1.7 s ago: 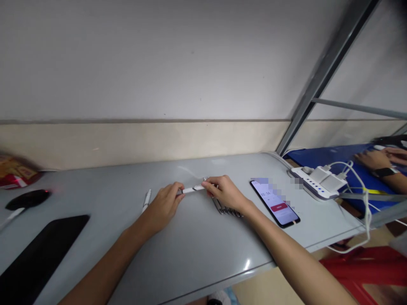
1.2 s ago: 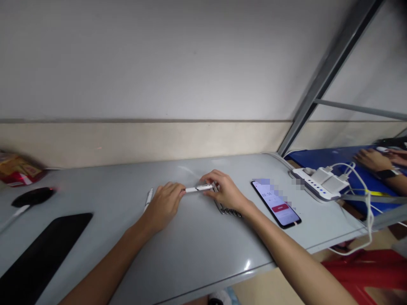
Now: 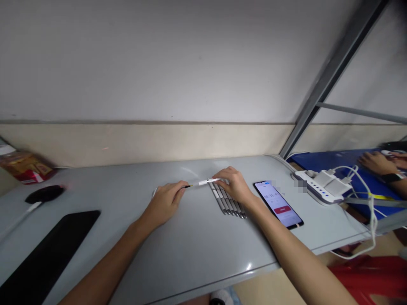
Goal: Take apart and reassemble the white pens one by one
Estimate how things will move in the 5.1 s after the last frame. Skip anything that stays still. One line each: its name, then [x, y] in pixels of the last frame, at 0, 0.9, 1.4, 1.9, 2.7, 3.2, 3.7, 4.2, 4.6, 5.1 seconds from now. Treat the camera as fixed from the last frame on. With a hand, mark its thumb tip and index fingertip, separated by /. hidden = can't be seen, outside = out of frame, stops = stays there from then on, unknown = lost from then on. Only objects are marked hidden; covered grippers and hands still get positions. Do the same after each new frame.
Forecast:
white pen with grey grip: [198, 184] [196, 188] [195, 189] [196, 188] [198, 186] [235, 177] [236, 178] [227, 186] [219, 184] [210, 198]
white pen with grey grip: [154, 200] [154, 200] [154, 200] [154, 200] [154, 200] [154, 200] [154, 200] [153, 214] [152, 214] [150, 215]
left hand: [185, 189]/[190, 187] [188, 193]/[190, 195] [187, 192]/[190, 194] [187, 193]/[189, 193] [186, 192]/[189, 196] [167, 182]/[164, 181] [162, 187]/[153, 188] [161, 194]/[160, 193] stops
right hand: [217, 181]/[212, 180] [211, 183]/[211, 195] [208, 191]/[208, 190] [207, 193]/[204, 184] [206, 185]/[204, 187] [231, 162]/[227, 161] [232, 161]/[228, 157] [224, 164]/[219, 164] [217, 164]/[212, 165] [200, 182]/[203, 180]

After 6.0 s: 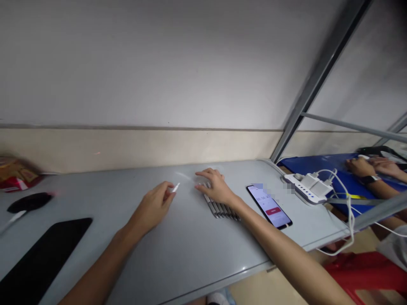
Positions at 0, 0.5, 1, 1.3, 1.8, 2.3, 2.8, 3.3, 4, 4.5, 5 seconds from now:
white pen with grey grip: [167, 198] [191, 195] [192, 194] [190, 195] [192, 191] [192, 193] [194, 193] [196, 188] [195, 188] [192, 192] [193, 194]
left hand: [174, 193]/[175, 190] [189, 200]/[189, 197] [181, 196]/[183, 203] [176, 198]/[180, 205] [181, 194]/[183, 199] [185, 195]/[187, 197] [188, 197]/[190, 199] [181, 194]/[187, 191] [181, 194]/[186, 191] [186, 195]/[187, 195] [189, 197]/[188, 206]
right hand: [196, 185]/[195, 174] [205, 188]/[211, 200] [205, 187]/[209, 202] [204, 193]/[206, 200] [205, 194]/[205, 187] [207, 190]/[206, 195] [208, 194]/[205, 193] [215, 186]/[210, 185] [212, 184]/[207, 184] [206, 192]/[200, 189] [204, 193]/[201, 191]

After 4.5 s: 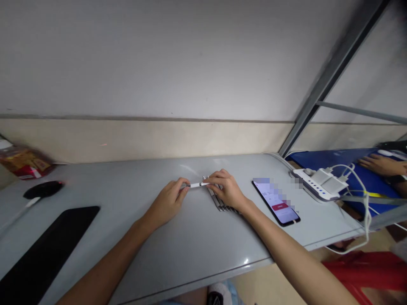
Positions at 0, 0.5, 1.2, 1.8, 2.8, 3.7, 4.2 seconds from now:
white pen with grey grip: [195, 185] [195, 186] [195, 182] [194, 183] [193, 191] [227, 175] [226, 177]
left hand: [189, 188]/[190, 187] [191, 190]/[190, 198] [182, 180]/[185, 191] [186, 185]/[183, 184] [184, 193]/[183, 202] [186, 189]/[185, 194] [167, 184]/[168, 181]
right hand: [208, 185]/[202, 182] [207, 186]/[204, 183] [212, 178]/[208, 180] [210, 180]/[207, 182] [205, 190]/[208, 199] [228, 162]/[225, 153] [226, 163]/[223, 155]

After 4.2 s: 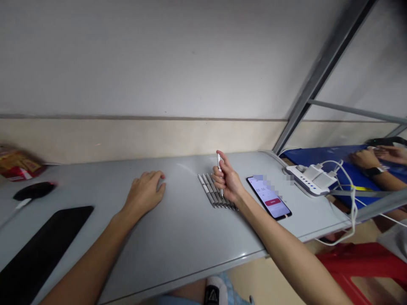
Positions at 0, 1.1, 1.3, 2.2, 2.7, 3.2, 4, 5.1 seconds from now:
white pen with grey grip: [221, 175] [219, 178] [219, 177] [218, 180] [198, 183] [201, 190] [202, 191] hidden
bunch of white pens: [216, 193] [216, 193] [216, 193] [216, 193] [216, 193] [216, 193] [216, 193] [195, 187]
left hand: [163, 184]/[163, 181] [155, 184]/[156, 181] [157, 183]/[156, 187] [160, 186]/[159, 189] [161, 186]/[161, 189] [161, 185]/[162, 189] [162, 187]/[163, 190] [168, 187]/[165, 192]
right hand: [220, 162]/[218, 154] [219, 162]/[216, 155] [219, 162]/[216, 154] [217, 163]/[215, 160] [190, 176]/[190, 173] [194, 180]/[195, 181] [197, 179]/[199, 170] [201, 196]/[197, 177]

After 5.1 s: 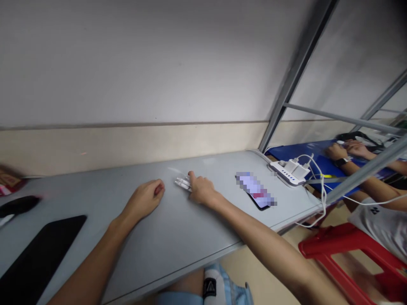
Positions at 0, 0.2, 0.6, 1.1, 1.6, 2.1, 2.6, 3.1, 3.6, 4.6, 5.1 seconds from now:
bunch of white pens: [189, 186] [195, 182] [183, 176] [173, 186] [172, 185] [167, 186] [163, 196] [154, 206] [155, 206] [154, 209] [154, 211]
white pen with grey grip: hidden hidden hidden hidden hidden hidden [172, 193] [177, 190] [181, 193] [172, 193] [176, 187]
left hand: [163, 190]/[160, 195] [169, 190]/[167, 194] [173, 188]/[173, 180] [184, 190]/[179, 177] [182, 190]/[178, 181] [180, 188]/[174, 186] [176, 184]/[174, 185] [168, 191]/[160, 190] [166, 185]/[163, 182] [161, 185]/[159, 182] [166, 186]/[167, 180]
right hand: [195, 196]/[191, 179] [188, 186]/[186, 179] [174, 182]/[175, 169] [172, 194]/[177, 168] [163, 203]/[168, 175] [160, 213]/[163, 181] [170, 199]/[170, 193] [174, 191]/[176, 188] [175, 193]/[176, 190] [170, 201]/[169, 201] [172, 188]/[171, 191]

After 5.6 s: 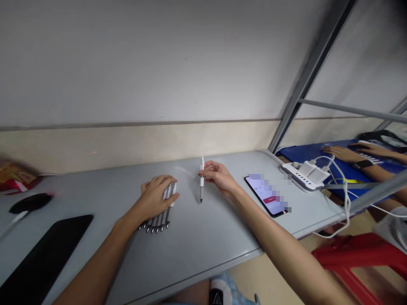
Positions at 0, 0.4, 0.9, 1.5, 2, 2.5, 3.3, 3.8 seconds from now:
bunch of white pens: [160, 211] [152, 203] stops
white pen with grey grip: [202, 180] [200, 184] [195, 188] [195, 188] [194, 193] [196, 191] [217, 178] [199, 183]
left hand: [176, 193]/[178, 183] [193, 194]/[193, 189] [185, 191]/[187, 197] [190, 192]/[189, 195] [192, 194]/[191, 197] [194, 194]/[193, 198] [188, 187]/[190, 184] [189, 189]/[192, 189]
right hand: [199, 173]/[204, 170] [205, 179]/[209, 178] [206, 182]/[211, 196] [204, 191]/[202, 182] [202, 191]/[197, 194] [204, 189]/[197, 191] [216, 170]/[210, 167] [208, 183]/[206, 183]

